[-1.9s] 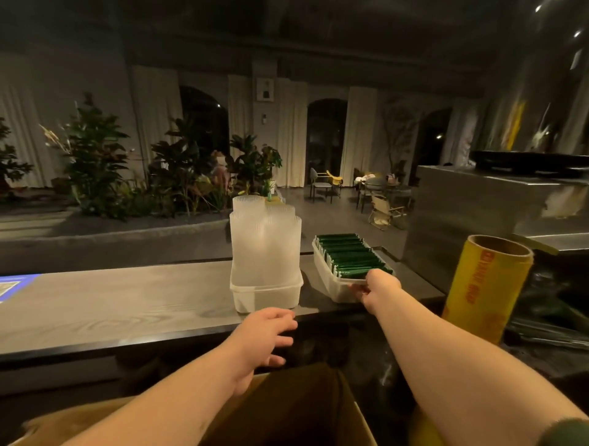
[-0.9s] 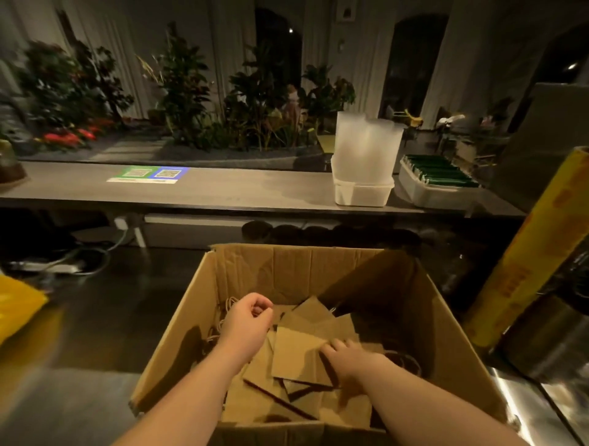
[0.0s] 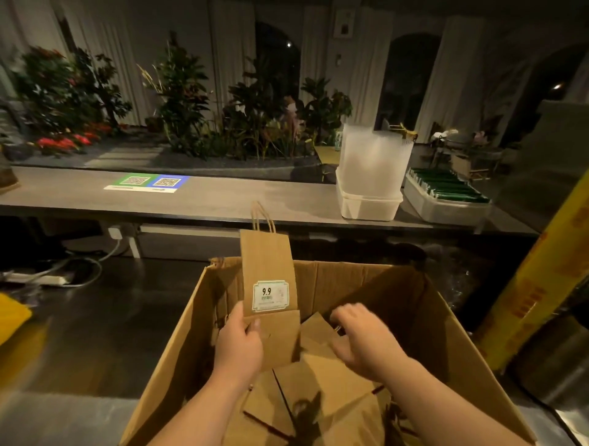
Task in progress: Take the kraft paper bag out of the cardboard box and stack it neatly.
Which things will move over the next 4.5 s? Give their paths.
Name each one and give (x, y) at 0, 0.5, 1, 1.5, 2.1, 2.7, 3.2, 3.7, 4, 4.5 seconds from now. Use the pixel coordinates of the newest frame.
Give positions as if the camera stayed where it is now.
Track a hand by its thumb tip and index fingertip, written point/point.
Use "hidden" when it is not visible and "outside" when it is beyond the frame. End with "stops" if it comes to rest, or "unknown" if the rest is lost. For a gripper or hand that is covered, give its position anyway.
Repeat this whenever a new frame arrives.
stack of kraft paper bags: (271, 296) (268, 297) (294, 303) (273, 297) (249, 293) (263, 288) (251, 290) (250, 293) (251, 298) (268, 304)
left hand: (257, 317)/(257, 295) (257, 321)/(241, 279) (291, 339)/(294, 318) (256, 320)/(248, 286) (240, 317)/(249, 293) (252, 308)/(254, 288) (243, 306)/(230, 280) (243, 310)/(222, 272) (244, 315)/(240, 282) (254, 307)/(250, 289)
right hand: (328, 339)/(328, 313) (342, 377)/(331, 365) (305, 330)/(294, 320) (342, 376)/(346, 357) (357, 365)/(354, 344) (280, 344)/(266, 300) (320, 344)/(319, 330) (332, 375)/(323, 358) (338, 330)/(331, 321) (270, 334)/(256, 325)

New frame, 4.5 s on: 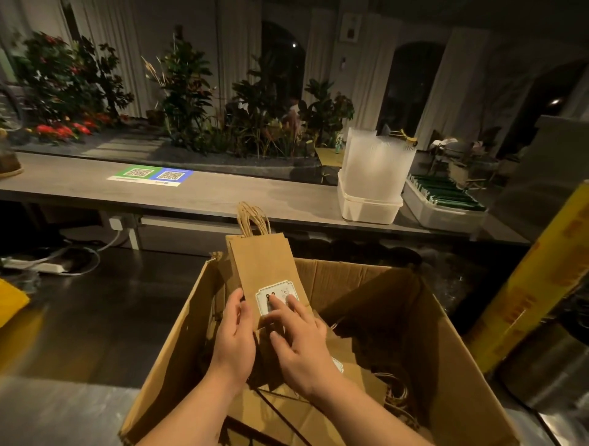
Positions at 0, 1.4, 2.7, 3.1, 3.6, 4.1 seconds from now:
stack of kraft paper bags: (270, 299) (261, 298) (264, 299) (260, 301) (282, 310) (261, 300)
left hand: (256, 301)/(252, 284) (252, 315)/(260, 286) (253, 312)/(263, 298) (251, 315)/(259, 295) (288, 330)/(271, 303) (252, 310)/(259, 292)
right hand: (271, 328)/(257, 319) (351, 287)/(344, 288) (340, 360)/(338, 340) (351, 295)/(344, 290) (287, 284)/(278, 276) (314, 353)/(317, 338)

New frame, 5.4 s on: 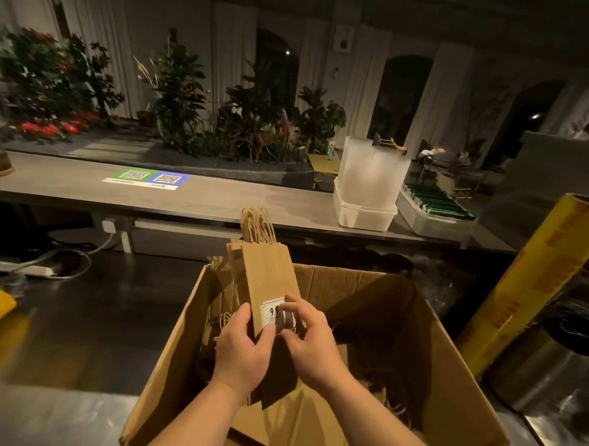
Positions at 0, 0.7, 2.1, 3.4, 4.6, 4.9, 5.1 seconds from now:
stack of kraft paper bags: (271, 313) (195, 240) (282, 156) (305, 196) (301, 201) stops
stack of kraft paper bags: hidden hidden hidden hidden (312, 305) (271, 302) (269, 296)
left hand: (275, 317)/(269, 310) (169, 257)/(149, 230) (267, 190)/(266, 182) (291, 189)/(276, 189) (294, 299)/(289, 288) (269, 296)/(272, 283) (261, 294)/(261, 275)
right hand: (282, 328)/(277, 303) (214, 259)/(213, 240) (296, 181)/(306, 167) (321, 206)/(322, 207) (312, 306)/(310, 304) (286, 305)/(282, 293) (305, 359)/(311, 345)

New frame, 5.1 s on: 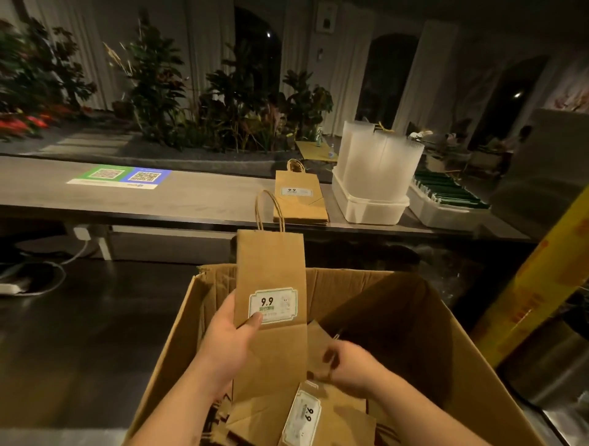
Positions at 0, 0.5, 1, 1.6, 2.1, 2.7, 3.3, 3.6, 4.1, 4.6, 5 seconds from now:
stack of kraft paper bags: (271, 311) (249, 299) (290, 316) (266, 302) (257, 308) (275, 303) (262, 301) (247, 299) (245, 306) (272, 308) (281, 314)
left hand: (260, 309)/(260, 287) (239, 303)/(224, 272) (265, 320)/(273, 287) (252, 312)/(250, 289) (243, 308)/(243, 288) (253, 323)/(247, 282) (249, 322)/(248, 295) (238, 310)/(230, 293) (237, 311)/(230, 294) (260, 317)/(260, 287) (256, 306)/(257, 288)
right hand: (314, 375)/(319, 357) (336, 358)/(326, 337) (294, 304)/(285, 297) (318, 344)/(321, 327) (342, 362)/(335, 341) (294, 305)/(284, 297) (282, 282)/(279, 268) (308, 385)/(320, 357) (346, 367)/(348, 364) (269, 304)/(262, 304) (284, 314)/(306, 294)

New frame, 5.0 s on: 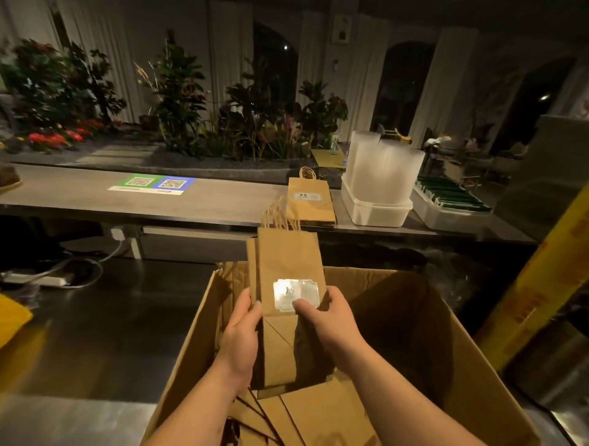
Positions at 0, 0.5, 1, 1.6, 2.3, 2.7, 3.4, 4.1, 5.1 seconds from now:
stack of kraft paper bags: (290, 302) (249, 280) (252, 287) (263, 297) (238, 286) (237, 287) (254, 296) (250, 296) (252, 302)
left hand: (267, 293)/(269, 279) (238, 289)/(232, 264) (241, 294)/(230, 269) (252, 303)/(245, 274) (228, 293)/(217, 272) (227, 295)/(215, 273) (248, 306)/(243, 279) (243, 300)/(235, 280) (245, 307)/(238, 283)
right hand: (292, 302)/(312, 286) (315, 319)/(321, 315) (335, 364)/(334, 350) (263, 304)/(258, 294) (296, 330)/(308, 324) (310, 373)/(314, 351) (263, 295)/(265, 294) (291, 290)/(289, 291) (311, 279)/(305, 277)

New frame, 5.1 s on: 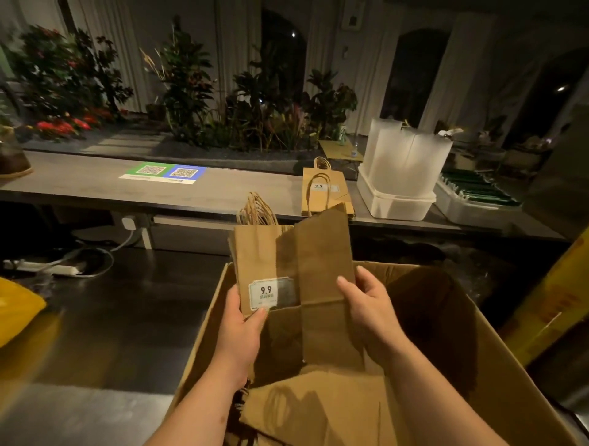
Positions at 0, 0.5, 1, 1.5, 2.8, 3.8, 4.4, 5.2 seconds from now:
stack of kraft paper bags: (270, 296) (282, 295) (267, 293) (255, 285) (283, 296) (201, 269) (186, 269) (248, 230)
left hand: (263, 301)/(255, 276) (277, 304)/(265, 279) (255, 296)/(249, 279) (243, 292)/(234, 276) (261, 298)/(260, 274) (179, 291)/(155, 252) (175, 293)/(155, 259) (215, 284)/(213, 258)
right hand: (334, 274)/(328, 272) (291, 305)/(317, 278) (318, 296)/(314, 298) (333, 385)/(328, 367) (293, 303)/(323, 272) (213, 289)/(224, 265) (207, 309)/(237, 255) (257, 273)/(265, 242)

